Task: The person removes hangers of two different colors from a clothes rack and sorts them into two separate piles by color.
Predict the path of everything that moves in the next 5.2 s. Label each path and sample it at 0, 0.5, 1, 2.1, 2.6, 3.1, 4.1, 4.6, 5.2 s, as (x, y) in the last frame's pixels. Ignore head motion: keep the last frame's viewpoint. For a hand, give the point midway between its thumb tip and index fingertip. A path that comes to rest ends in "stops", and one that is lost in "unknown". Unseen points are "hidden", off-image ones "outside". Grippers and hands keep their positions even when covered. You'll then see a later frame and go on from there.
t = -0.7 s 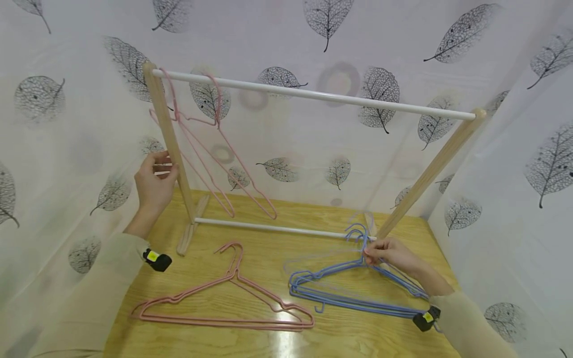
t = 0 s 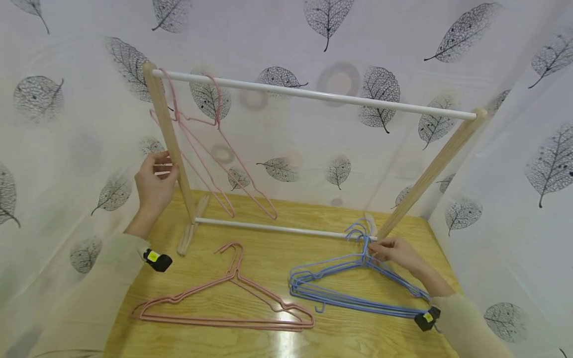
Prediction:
pink wire hanger: (223, 154) (223, 154) (223, 154) (223, 154) (223, 154) (223, 156) (245, 145) (268, 148) (289, 196)
right hand: (369, 248) (357, 223) (320, 197) (254, 156) (235, 143) (217, 134) (244, 126) (275, 135) (298, 179)

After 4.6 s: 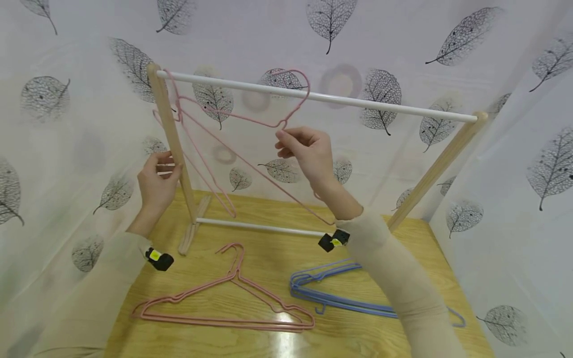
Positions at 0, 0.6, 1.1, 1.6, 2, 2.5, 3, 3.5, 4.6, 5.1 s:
pink wire hanger: (270, 149) (290, 196) (306, 223) (303, 251) (276, 277) (248, 291) (237, 295) stops
right hand: (277, 136) (299, 180) (315, 205) (312, 230) (283, 255) (254, 275) (244, 280) (251, 260) (235, 184) (214, 168)

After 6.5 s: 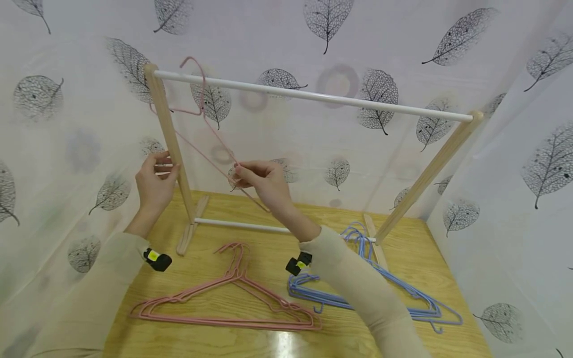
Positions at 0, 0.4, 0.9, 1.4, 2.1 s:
pink wire hanger: (209, 143) (223, 150) (246, 173) (258, 218) (245, 277)
right hand: (234, 168) (252, 177) (280, 200) (294, 238) (277, 288)

